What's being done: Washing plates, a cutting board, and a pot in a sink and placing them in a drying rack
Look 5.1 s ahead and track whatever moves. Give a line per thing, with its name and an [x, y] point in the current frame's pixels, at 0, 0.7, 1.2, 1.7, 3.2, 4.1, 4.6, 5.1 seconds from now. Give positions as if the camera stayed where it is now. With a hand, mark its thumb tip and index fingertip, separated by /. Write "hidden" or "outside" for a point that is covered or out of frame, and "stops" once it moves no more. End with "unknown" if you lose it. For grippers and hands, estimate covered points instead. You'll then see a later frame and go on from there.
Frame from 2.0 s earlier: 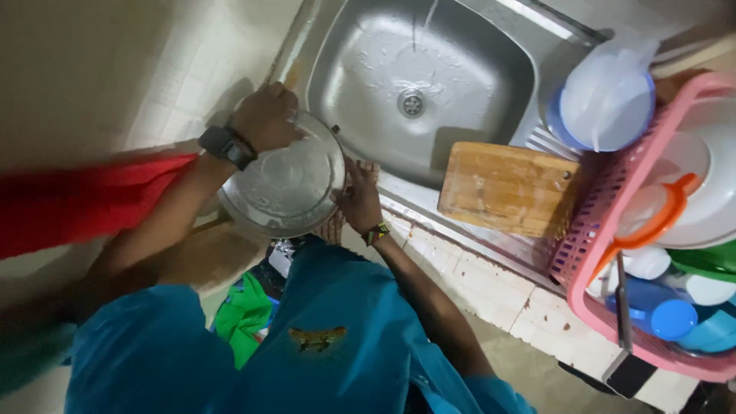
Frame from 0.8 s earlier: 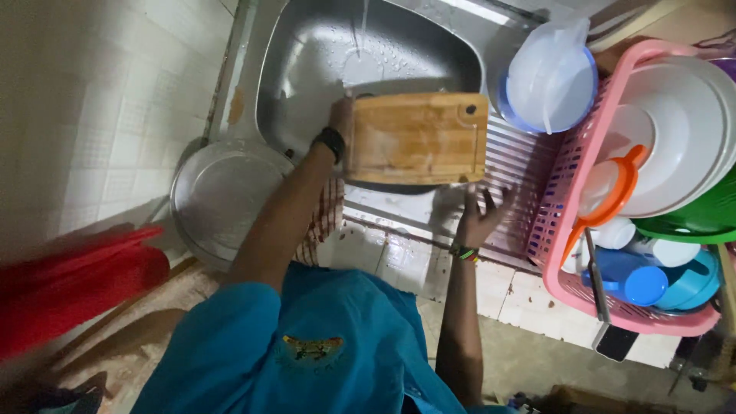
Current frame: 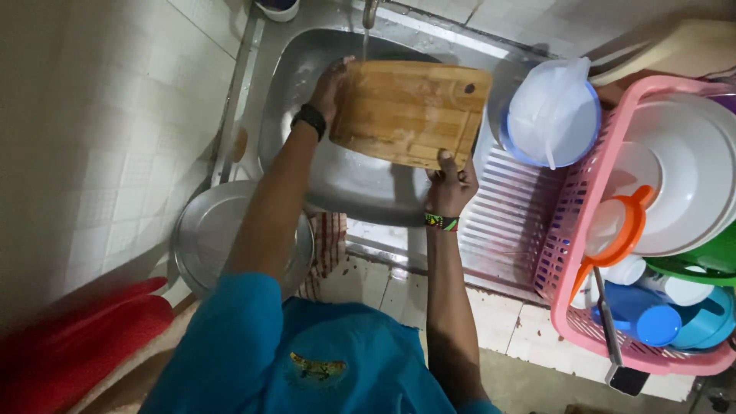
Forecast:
wooden cutting board: [409, 113] [397, 96] [380, 89] [370, 113] [339, 92] [335, 65] [362, 65] [410, 80]
left hand: [351, 63]/[359, 64] [332, 50]/[329, 72] [308, 66]/[314, 81] [300, 86]/[309, 93] [260, 70]/[271, 80] [253, 71]/[263, 74] [280, 56]/[290, 67] [361, 49]/[332, 49]
right hand: [445, 153]/[452, 143] [406, 172]/[421, 163] [393, 131]/[395, 110] [326, 119]/[328, 84] [390, 88]/[416, 59] [403, 69]/[417, 52] [434, 78]/[433, 89] [448, 94]/[458, 85]

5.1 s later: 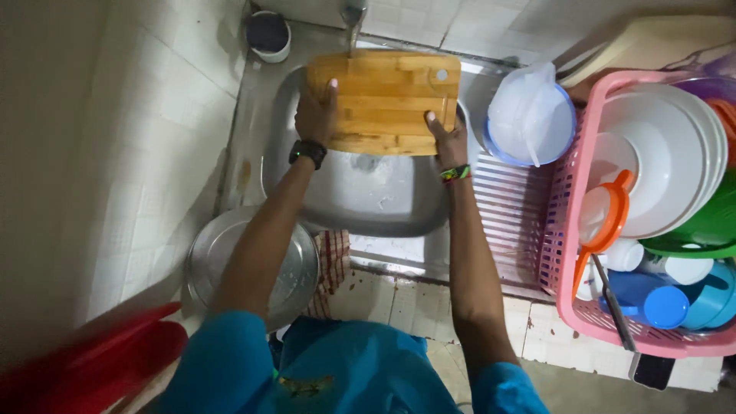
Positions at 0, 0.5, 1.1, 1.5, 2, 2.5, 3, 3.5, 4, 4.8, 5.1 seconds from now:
wooden cutting board: [383, 102] [411, 93] [399, 97] [419, 112] [355, 124] [335, 110] [380, 109] [364, 129] [354, 119] [321, 104] [321, 89]
left hand: [337, 80]/[313, 84] [414, 142]/[409, 103] [417, 145]/[420, 103] [380, 85]/[363, 51] [397, 82]/[386, 59] [410, 144]/[417, 111] [372, 133]/[381, 121] [361, 102]/[365, 89] [367, 73]/[366, 76] [389, 91]/[377, 44] [401, 121]/[405, 83]
right hand: [420, 111]/[429, 102] [450, 127]/[459, 116] [453, 130]/[440, 126] [463, 148]/[452, 141] [422, 147]/[414, 161] [417, 125]/[397, 125] [440, 122]/[429, 117] [433, 159]/[448, 147] [418, 128]/[407, 136] [402, 99]/[376, 95] [402, 91]/[381, 86]

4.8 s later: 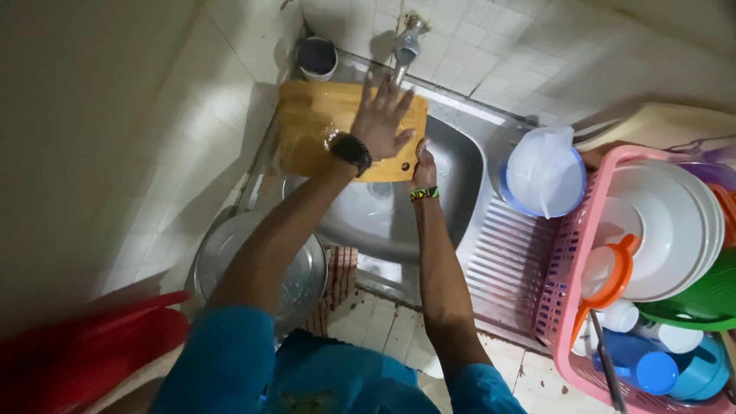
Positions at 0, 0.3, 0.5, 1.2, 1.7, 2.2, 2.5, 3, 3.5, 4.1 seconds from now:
wooden cutting board: [351, 130] [353, 116] [348, 121] [388, 116] [407, 140] [425, 161] [427, 166] [368, 140] [347, 104] [413, 151]
left hand: [418, 130]/[414, 87] [423, 158]/[433, 125] [410, 175]/[420, 147] [422, 199]/[438, 168] [422, 192]/[434, 158] [397, 140]/[394, 105] [400, 104]/[399, 100] [416, 129]/[416, 105] [397, 184]/[409, 159] [366, 184]/[362, 174]
right hand: [427, 138]/[403, 131] [427, 131]/[408, 124] [424, 136]/[413, 131] [447, 148]/[440, 165] [464, 170]/[449, 182] [477, 192]/[466, 191] [485, 200]/[474, 211] [435, 155]/[419, 152] [416, 129]/[397, 146] [472, 175]/[464, 166]

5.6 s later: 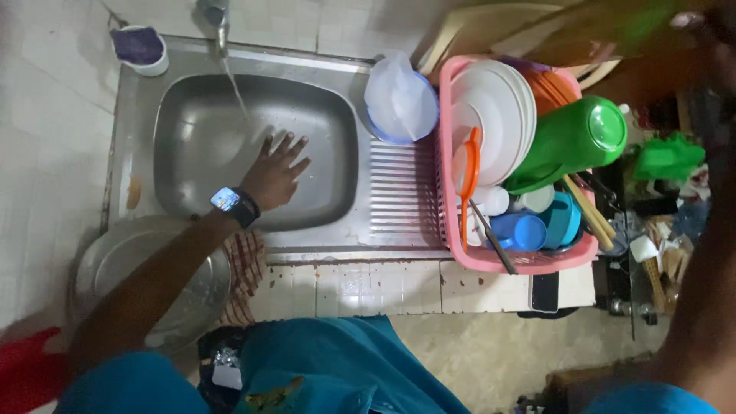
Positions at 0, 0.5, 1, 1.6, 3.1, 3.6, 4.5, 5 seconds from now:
wooden cutting board: hidden hidden [541, 13] [519, 27] [513, 36] [497, 36] hidden hidden
left hand: [296, 179]/[309, 157] [283, 201]/[288, 179] [296, 200]/[298, 182] [296, 210]/[300, 192] [469, 261]/[465, 223] [469, 262]/[465, 224] [153, 300]/[116, 292] [126, 265]/[105, 256]

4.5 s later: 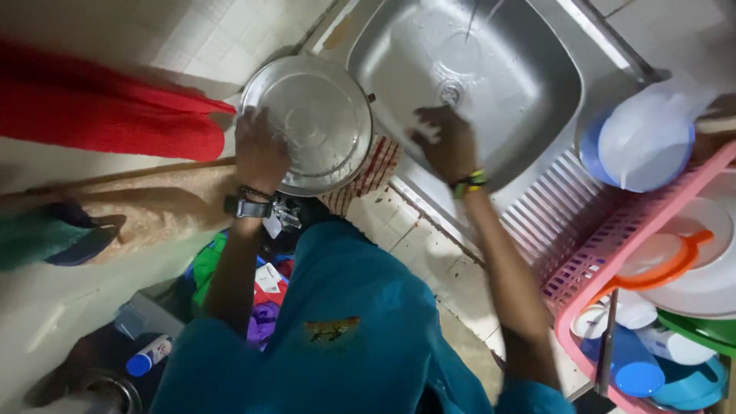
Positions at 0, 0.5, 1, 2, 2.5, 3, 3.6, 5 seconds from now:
round metal pot lid: [306, 124] [303, 127] [305, 123] [341, 94] [475, 73] [512, 71] [517, 61] [492, 1]
left hand: [286, 134]/[268, 106] [289, 90]/[282, 70] [318, 79]/[313, 64] [343, 24]/[357, 13] [436, 8]/[439, 11] [479, 15]/[478, 18] [481, 2]/[476, 22] outside
right hand: [411, 135]/[421, 112] [362, 160]/[372, 132] [356, 161]/[374, 124] [385, 138]/[408, 116] [506, 117]/[503, 133] [548, 114]/[537, 142] [523, 110]/[565, 113] [487, 31]/outside

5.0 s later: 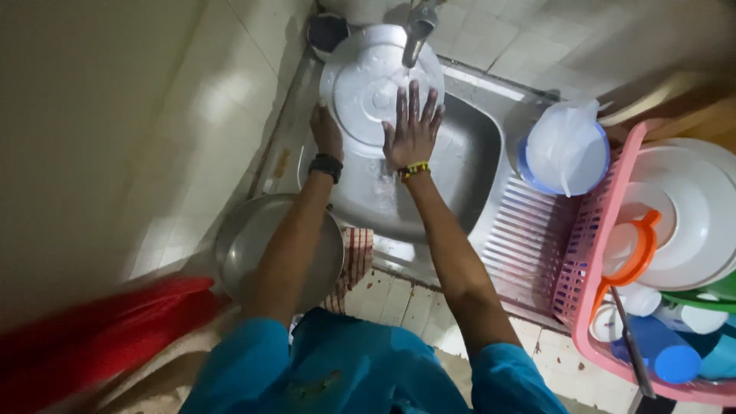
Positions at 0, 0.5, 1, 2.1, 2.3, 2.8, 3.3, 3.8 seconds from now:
round metal pot lid: [382, 92] [394, 105] [410, 142] [418, 97] [407, 99] [363, 86] [388, 112] [397, 129]
left hand: [321, 99]/[328, 96] [337, 108]/[343, 128] [384, 91]/[369, 109] [376, 111]/[379, 78] [370, 136]/[379, 117] [384, 143]/[401, 131] [363, 134]/[365, 115] [366, 94]/[350, 88]
right hand: [385, 120]/[402, 86] [393, 96]/[424, 61] [422, 85]/[428, 88] [479, 86]/[468, 101] [468, 89]/[455, 99] [418, 89]/[410, 88] [420, 90]/[416, 83] [447, 126]/[443, 123]

